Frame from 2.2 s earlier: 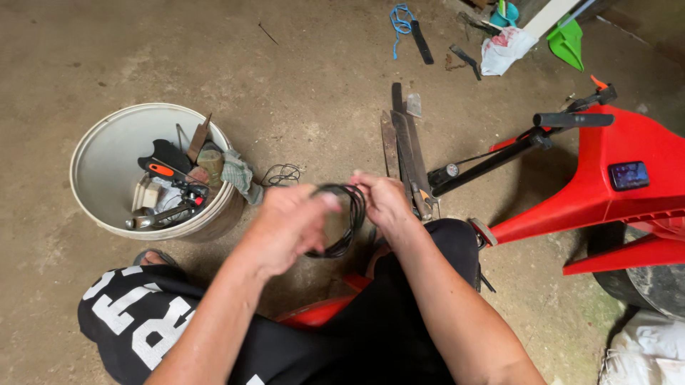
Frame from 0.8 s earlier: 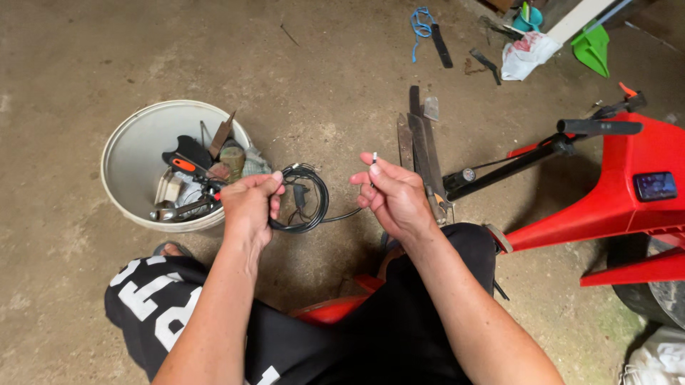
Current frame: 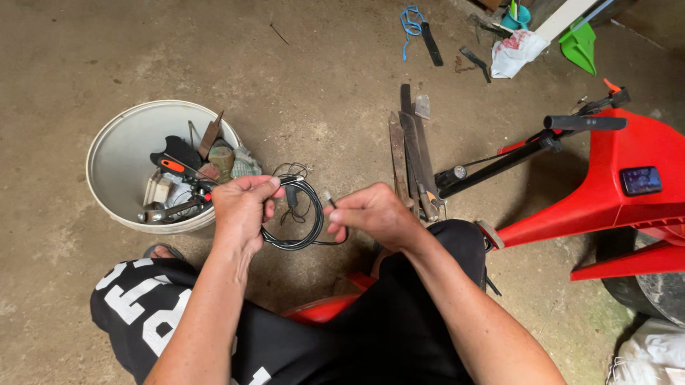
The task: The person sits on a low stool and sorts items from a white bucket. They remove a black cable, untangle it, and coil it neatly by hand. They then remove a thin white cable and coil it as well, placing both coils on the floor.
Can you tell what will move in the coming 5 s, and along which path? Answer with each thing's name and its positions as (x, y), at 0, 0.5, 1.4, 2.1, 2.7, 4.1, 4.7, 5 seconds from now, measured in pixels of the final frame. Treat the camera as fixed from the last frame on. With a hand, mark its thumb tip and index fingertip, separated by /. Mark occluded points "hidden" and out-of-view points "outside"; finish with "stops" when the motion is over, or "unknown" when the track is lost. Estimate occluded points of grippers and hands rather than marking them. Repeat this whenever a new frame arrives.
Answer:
black cable: (292, 214) (311, 222) (335, 174) (334, 174) (336, 171) (327, 210) (300, 212) (292, 225)
left hand: (277, 180)/(278, 181) (309, 182)/(305, 179) (327, 212)/(312, 164) (339, 209)/(319, 172) (340, 203)/(318, 163) (326, 226)/(320, 217) (305, 203)/(305, 191) (300, 204)/(303, 188)
right hand: (335, 216)/(330, 219) (326, 222)/(331, 227) (352, 175)/(347, 183) (350, 180)/(341, 192) (346, 183)/(328, 191) (349, 214)/(339, 212) (334, 200)/(334, 183) (322, 219)/(337, 183)

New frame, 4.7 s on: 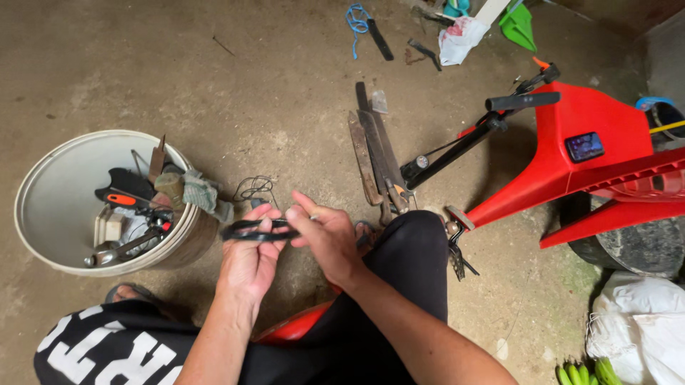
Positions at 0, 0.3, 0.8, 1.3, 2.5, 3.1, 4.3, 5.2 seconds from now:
black cable: (260, 230) (252, 247) (264, 211) (254, 229) (290, 218) (303, 218) (284, 197) (284, 197)
left hand: (266, 220)/(265, 207) (260, 222)/(262, 204) (225, 214)/(248, 213) (241, 233)/(246, 218) (278, 225)/(265, 205) (275, 230)/(275, 231) (377, 189)/(369, 166) (421, 220)/(424, 205)
right hand: (293, 214)/(292, 195) (283, 235)/(297, 194) (289, 204)/(297, 193) (290, 214)/(287, 209) (308, 209)/(305, 207) (315, 209)/(313, 210) (387, 186)/(391, 183) (372, 359)/(371, 358)

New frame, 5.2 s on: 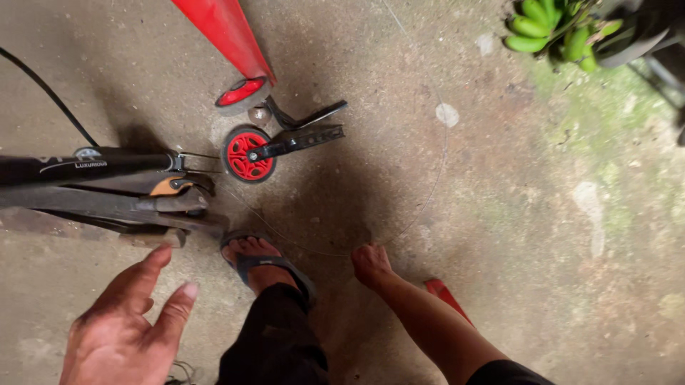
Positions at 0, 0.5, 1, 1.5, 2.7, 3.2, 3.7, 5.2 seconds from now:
thin silvery-white cable: (348, 253) (410, 212) (404, 202) (431, 214) outside hidden hidden outside
right hand: (361, 265)/(359, 263) (351, 259)/(354, 259) (341, 254)/(343, 247) (352, 262)/(352, 257) outside outside unknown

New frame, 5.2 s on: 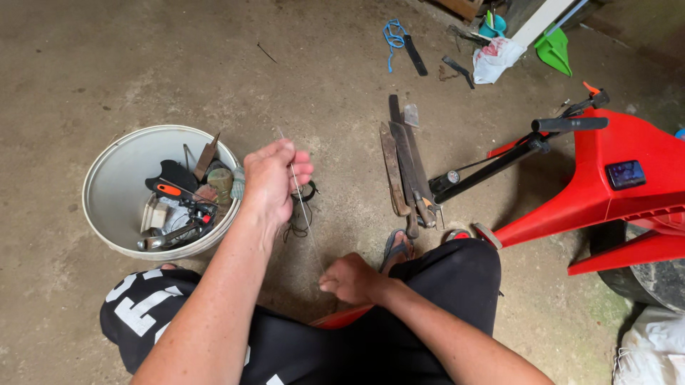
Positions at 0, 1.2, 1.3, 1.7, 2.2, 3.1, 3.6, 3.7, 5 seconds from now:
thin silvery-white cable: (304, 214) (308, 224) (308, 222) (326, 158) (338, 208) (348, 220) (324, 201) (329, 202) (325, 194)
left hand: (292, 144)/(296, 139) (299, 125)/(301, 116) (299, 122)/(303, 113) (317, 179)/(322, 172) (322, 177)/(317, 151) (314, 156)/(331, 155) (328, 176)/(336, 178) (328, 184)/(334, 185) (316, 172)/(330, 188)
right hand: (324, 285)/(333, 282) (342, 281)/(338, 281) (344, 276)/(342, 278) (366, 145)/(360, 134) (359, 151)/(351, 149) (339, 187)/(330, 164) (338, 222)/(328, 207) (342, 221)/(335, 214) (343, 168)/(344, 161)

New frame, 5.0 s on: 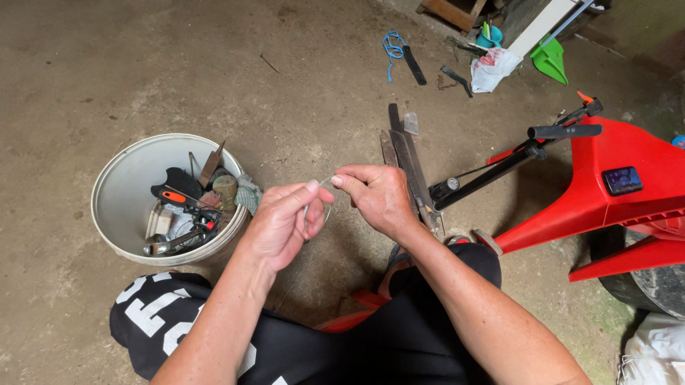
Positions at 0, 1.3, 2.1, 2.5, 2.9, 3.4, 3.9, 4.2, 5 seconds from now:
thin silvery-white cable: (321, 203) (312, 191) (326, 202) (323, 211) (322, 209) (323, 209) (326, 202) stops
left hand: (311, 182)/(325, 197) (287, 170)/(306, 178) (326, 179)/(331, 189) (319, 193)/(328, 208) (309, 189)/(326, 199) (310, 186)/(326, 198) (321, 172)/(326, 169) (332, 178)/(327, 187) (325, 189)/(322, 202)
right hand: (338, 178)/(339, 171) (337, 193)/(334, 184) (337, 215)/(343, 219) (344, 191)/(348, 188) (337, 198)/(331, 182) (331, 195)/(323, 198) (332, 184)/(331, 180) (339, 184)/(330, 180) (335, 187)/(336, 189)

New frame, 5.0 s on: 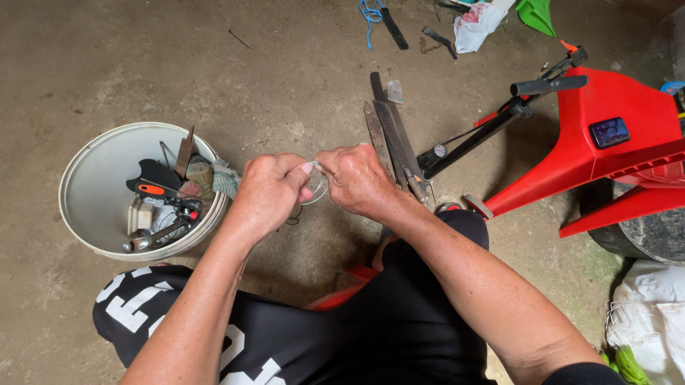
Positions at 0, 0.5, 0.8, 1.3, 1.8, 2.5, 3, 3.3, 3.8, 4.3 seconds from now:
thin silvery-white cable: (315, 185) (308, 190) (316, 188) (295, 170) (273, 163) (304, 198) (310, 196) (310, 197) (315, 200) (310, 195)
left hand: (309, 168)/(307, 183) (293, 150)/(314, 180) (313, 169)/(314, 201) (275, 152)/(288, 165) (253, 142)/(270, 153) (293, 176)/(305, 192) (298, 167)/(309, 176) (307, 175)/(313, 187) (309, 176)/(315, 177) (304, 172)/(311, 179)
right hand: (320, 166)/(321, 168) (324, 174)/(320, 172) (329, 176)/(320, 176) (325, 151)/(318, 136) (332, 229)/(315, 202) (314, 174)/(312, 168) (316, 171)/(313, 177) (317, 171)/(316, 183) (319, 173)/(318, 183) (315, 170)/(309, 174)

